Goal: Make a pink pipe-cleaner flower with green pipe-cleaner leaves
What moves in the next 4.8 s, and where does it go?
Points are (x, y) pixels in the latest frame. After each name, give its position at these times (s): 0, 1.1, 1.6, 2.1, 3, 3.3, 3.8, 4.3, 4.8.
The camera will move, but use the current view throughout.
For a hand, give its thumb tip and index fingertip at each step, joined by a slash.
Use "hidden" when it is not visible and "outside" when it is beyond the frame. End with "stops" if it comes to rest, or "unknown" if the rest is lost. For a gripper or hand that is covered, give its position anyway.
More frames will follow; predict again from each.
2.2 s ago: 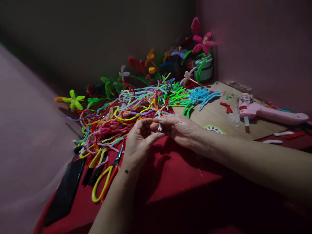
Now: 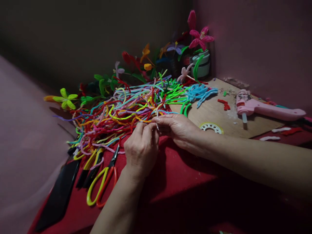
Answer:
white flower stamen bunch: (157, 121) (157, 117) (157, 117) (157, 117) (154, 137) (152, 137) (157, 77) (143, 116) (137, 131)
left hand: (156, 131)/(157, 126) (157, 131)/(158, 128) (157, 132)/(160, 125) (157, 132)/(159, 126) (150, 128)/(148, 129) (148, 127)/(147, 127) (136, 125)/(134, 120) (148, 126)/(151, 131) (157, 129)/(153, 122)
right hand: (155, 121)/(156, 121) (154, 122)/(155, 121) (153, 121)/(155, 121) (154, 121)/(155, 121) (148, 135)/(148, 140) (149, 134)/(147, 137) (159, 85)/(157, 87) (150, 115)/(146, 120) (149, 133)/(142, 135)

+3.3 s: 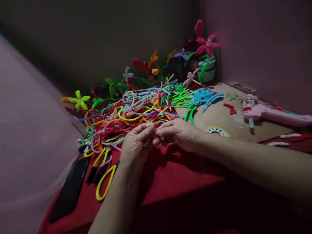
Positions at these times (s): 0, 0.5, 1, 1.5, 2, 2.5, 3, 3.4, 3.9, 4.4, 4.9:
white flower stamen bunch: (160, 137) (166, 82) (153, 117) (147, 131) (154, 113) (151, 123) (152, 121) (152, 121) (160, 110) hidden hidden
short light-blue pipe cleaner: hidden hidden hidden hidden hidden hidden hidden hidden (156, 92) (162, 121) (162, 121)
left hand: (156, 128)/(155, 128) (145, 125)/(143, 121) (156, 127)/(159, 132) (164, 130)/(160, 123) (182, 96)/(180, 96) (174, 104)/(179, 100) (181, 101)/(182, 103) (182, 100)/(183, 102) (161, 96)/(158, 96) (162, 125)/(160, 118) (161, 126)/(161, 122)
right hand: (157, 134)/(155, 137) (168, 89)/(167, 91) (158, 117)/(155, 121) (158, 133)/(151, 134) (163, 115)/(156, 118) (161, 124)/(156, 126) (162, 123)/(157, 126) (162, 123)/(157, 126) (163, 112)/(161, 117) (162, 119)/(161, 124) (161, 126)/(162, 131)

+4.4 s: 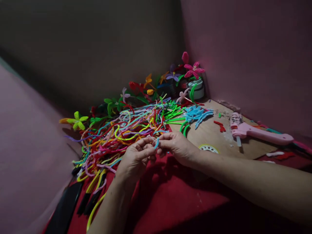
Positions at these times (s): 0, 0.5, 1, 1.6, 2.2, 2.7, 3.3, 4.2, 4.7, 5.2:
short light-blue pipe cleaner: (157, 144) (157, 143) (156, 143) (157, 146) (158, 147) (156, 145) (156, 147) (157, 147) (156, 149) (153, 149)
left hand: (157, 148)/(155, 141) (156, 149)/(156, 144) (154, 147)/(156, 144) (155, 152)/(159, 153) (155, 154)/(158, 151) (153, 152)/(154, 151) (157, 152)/(157, 156) (159, 151)/(157, 148) (156, 151)/(156, 151) (156, 151)/(155, 155)
right hand: (156, 143)/(156, 147) (156, 148)/(157, 155) (158, 151)/(156, 151) (155, 148)/(159, 153) (158, 155)/(158, 155) (157, 150)/(157, 151) (155, 152)/(157, 155) (159, 153)/(158, 155) (160, 153)/(158, 158) (157, 157)/(156, 157)

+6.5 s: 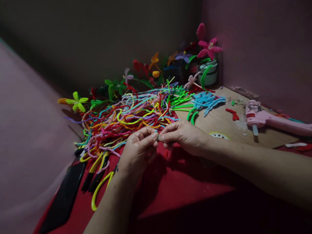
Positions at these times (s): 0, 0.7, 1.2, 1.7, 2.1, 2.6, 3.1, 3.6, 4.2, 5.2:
short light-blue pipe cleaner: (156, 132) (160, 144) (160, 142) (160, 139) (160, 139) (160, 141) (159, 141) (158, 142) (161, 145) hidden
left hand: (159, 134)/(157, 136) (162, 144)/(163, 143) (163, 148)/(165, 151) (161, 139)/(160, 138) (161, 141)/(160, 140) (161, 140)/(157, 148) (160, 141)/(164, 141) (157, 138)/(156, 146) (161, 145)/(158, 152) (161, 142)/(162, 146)
right hand: (160, 140)/(160, 143) (163, 145)/(164, 147) (167, 148)/(168, 151) (166, 141)/(163, 147) (164, 141)/(165, 145) (164, 144)/(165, 149) (164, 140)/(166, 142) (164, 142)/(164, 148) (166, 144)/(164, 149) (165, 140)/(161, 145)

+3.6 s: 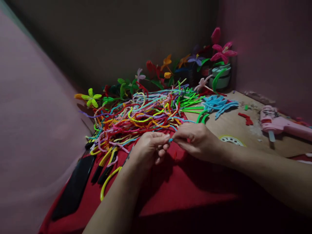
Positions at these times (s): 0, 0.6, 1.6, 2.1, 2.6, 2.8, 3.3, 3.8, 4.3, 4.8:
white flower stamen bunch: hidden hidden hidden (156, 124) (164, 123) (163, 123) (170, 125) (173, 116) (176, 123) (179, 119)
short light-blue pipe cleaner: (171, 140) (173, 143) hidden hidden hidden hidden hidden hidden (152, 136) (154, 135)
thin dark stem wire: hidden hidden hidden (156, 148) (155, 148) (157, 148) (156, 148) (154, 148) (158, 147) (163, 146)
left hand: (170, 136)/(168, 144) (173, 143)/(170, 150) (173, 141)/(173, 144) (156, 124)/(154, 126) (163, 126)/(161, 126) (165, 126)/(163, 127) (167, 131)/(168, 134) (154, 124)/(153, 125) (157, 145)/(152, 149) (156, 146)/(152, 152)
right hand: (177, 140)/(176, 146) (178, 143)/(176, 148) (177, 139)/(172, 143) (181, 152)/(178, 154) (162, 221)/(158, 224) (177, 144)/(173, 150) (168, 130)/(168, 128) (169, 122)/(174, 125) (175, 126)/(176, 129) (175, 124)/(181, 129)

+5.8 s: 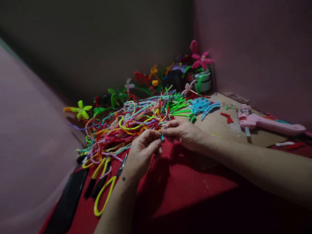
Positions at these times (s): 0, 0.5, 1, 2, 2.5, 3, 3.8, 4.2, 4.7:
white flower stamen bunch: (165, 126) (164, 128) (162, 128) (160, 125) (153, 127) (157, 127) (175, 132) (159, 116) (152, 118)
short light-blue pipe cleaner: (162, 137) (161, 135) (160, 134) (158, 130) hidden hidden hidden hidden hidden
thin dark stem wire: (153, 158) hidden hidden hidden (148, 159) (157, 157) (170, 154) (160, 142) (154, 141)
yellow and white tape roll: (216, 136) (216, 136) (216, 136) (214, 140) (213, 141) (239, 145) (205, 124) (196, 126) (166, 125)
green pipe-cleaner leaves: (192, 118) (192, 118) (192, 118) (192, 118) (192, 118) (198, 136) (191, 148) (193, 153) (187, 154)
left hand: (163, 140)/(163, 137) (164, 140)/(166, 141) (162, 138)/(164, 140) (158, 133)/(158, 139) (154, 132)/(155, 135) (157, 134)/(157, 136) (177, 139)/(177, 138) (162, 123)/(164, 123) (152, 125)/(154, 125)
right hand: (162, 132)/(164, 133) (162, 132)/(164, 135) (161, 133)/(161, 134) (165, 123)/(163, 121) (203, 147)/(202, 139) (226, 150)/(219, 130) (198, 117)/(192, 111) (192, 118)/(185, 114) (168, 130)/(165, 112)

